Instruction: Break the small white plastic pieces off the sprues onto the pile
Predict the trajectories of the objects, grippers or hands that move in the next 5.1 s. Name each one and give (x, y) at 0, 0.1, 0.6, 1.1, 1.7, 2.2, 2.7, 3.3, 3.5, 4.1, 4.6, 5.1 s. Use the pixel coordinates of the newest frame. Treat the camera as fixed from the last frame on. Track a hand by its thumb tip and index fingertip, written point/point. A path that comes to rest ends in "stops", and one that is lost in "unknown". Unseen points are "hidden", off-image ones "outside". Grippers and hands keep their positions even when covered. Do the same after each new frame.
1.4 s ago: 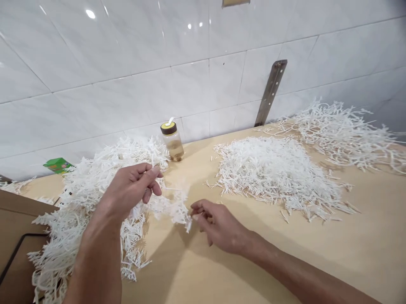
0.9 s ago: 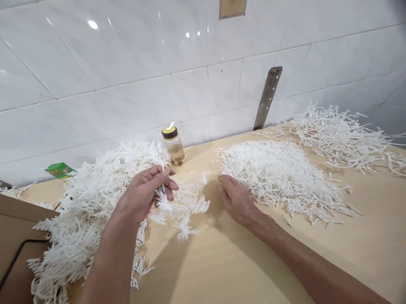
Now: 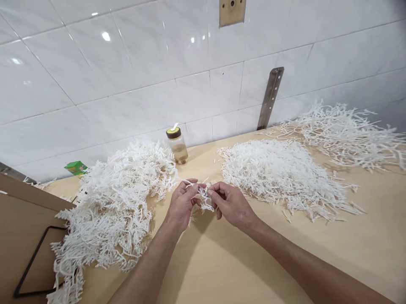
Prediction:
white branched plastic sprue: (202, 197) (202, 195) (203, 191) (201, 194) (198, 191) (201, 192) (197, 189) stops
left hand: (202, 185)/(197, 182) (205, 187)/(197, 181) (205, 187)/(208, 198) (211, 193)/(204, 198) (209, 188)/(202, 201) (212, 195)/(215, 195) (208, 195)/(208, 199) (205, 192)/(200, 204) (202, 191)/(196, 202) (204, 196)/(201, 206) (205, 195)/(198, 207) (202, 194)/(197, 205)
right hand: (208, 192)/(209, 196) (209, 189)/(210, 195) (209, 186)/(210, 193) (210, 184)/(211, 189) (212, 191)/(211, 194) (212, 188)/(213, 197) (211, 194)/(212, 199) (212, 199)/(216, 205) (213, 198)/(215, 200) (210, 195)/(210, 196) (210, 194)/(212, 200) (207, 195)/(210, 201)

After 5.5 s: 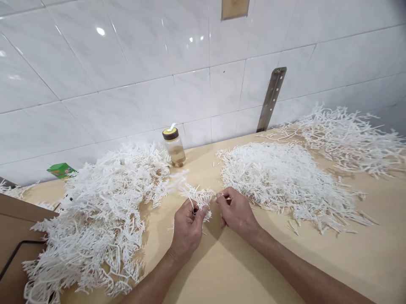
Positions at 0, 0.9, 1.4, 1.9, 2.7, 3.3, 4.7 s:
left hand: (205, 205)/(198, 217) (211, 208)/(213, 214) (209, 207)/(209, 211) (209, 208)/(208, 215) (212, 209)/(206, 217) (208, 205)/(206, 215) (209, 207)/(208, 217)
right hand: (216, 197)/(218, 201) (212, 199)/(215, 207) (211, 203)/(214, 211) (216, 199)/(217, 206) (213, 205)/(208, 210) (210, 203)/(209, 204) (214, 202)/(214, 200)

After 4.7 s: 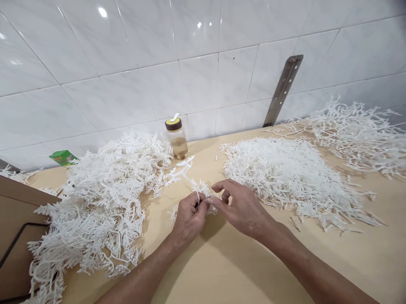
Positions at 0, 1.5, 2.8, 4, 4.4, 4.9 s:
left hand: (209, 199)/(208, 209) (204, 191)/(204, 194) (211, 198)/(207, 200) (209, 195)/(205, 198) (207, 196)/(206, 199) (209, 198)/(207, 204)
right hand: (214, 194)/(214, 192) (244, 171)/(242, 170) (214, 190)/(218, 199) (218, 192)/(214, 195) stops

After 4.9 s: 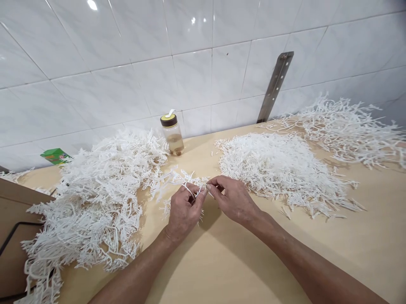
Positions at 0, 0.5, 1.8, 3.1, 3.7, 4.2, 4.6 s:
white branched plastic sprue: (187, 182) (186, 182) (186, 188) (185, 190) (183, 189) (182, 188) (179, 190)
right hand: (211, 186)/(209, 190) (212, 184)/(211, 189) (210, 188)/(209, 192) (212, 190)/(210, 195) (210, 187)/(211, 187) (202, 192)/(204, 197) (202, 192)/(204, 198)

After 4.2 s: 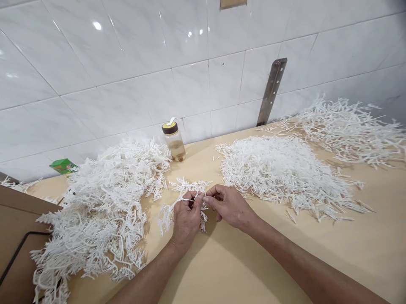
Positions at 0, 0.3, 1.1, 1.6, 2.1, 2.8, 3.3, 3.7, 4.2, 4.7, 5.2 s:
white branched plastic sprue: (185, 194) (182, 196) (185, 198) (183, 196) (183, 196) (182, 190) (179, 191) (178, 194) stops
left hand: (202, 195)/(203, 199) (201, 196)/(202, 197) (205, 197)/(206, 203) (202, 192)/(200, 199) (203, 192)/(201, 201) (204, 195)/(203, 203) (200, 195)/(199, 203) (197, 191)/(197, 200) (198, 190)/(201, 200) (203, 195)/(202, 202) (195, 186)/(199, 194)
right hand: (205, 198)/(207, 202) (205, 197)/(208, 204) (209, 202)/(211, 205) (205, 205)/(208, 198) (211, 195)/(210, 199) (211, 196)/(211, 202) (210, 191)/(213, 197) (222, 185)/(223, 188) (208, 196)/(208, 195) (210, 197)/(212, 203) (229, 177)/(234, 182)

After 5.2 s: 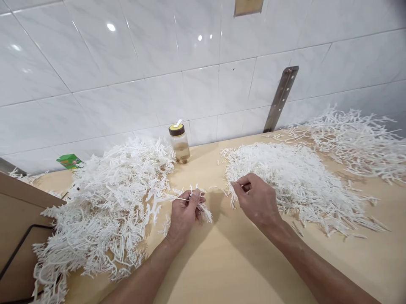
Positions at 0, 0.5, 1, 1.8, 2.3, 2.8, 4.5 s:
white branched plastic sprue: (181, 198) (190, 196) (193, 197) (198, 196) (199, 196) (198, 193) hidden
left hand: (200, 190)/(203, 198) (196, 187)/(206, 192) (196, 187)/(208, 193) (212, 198)/(207, 209) (215, 200)/(209, 212) (214, 200)/(208, 204) unknown
right hand: (235, 183)/(240, 188) (222, 193)/(220, 189) (217, 202)/(214, 205) (217, 198)/(216, 199) (218, 198)/(213, 203) (217, 201)/(216, 205) (231, 195)/(226, 196)

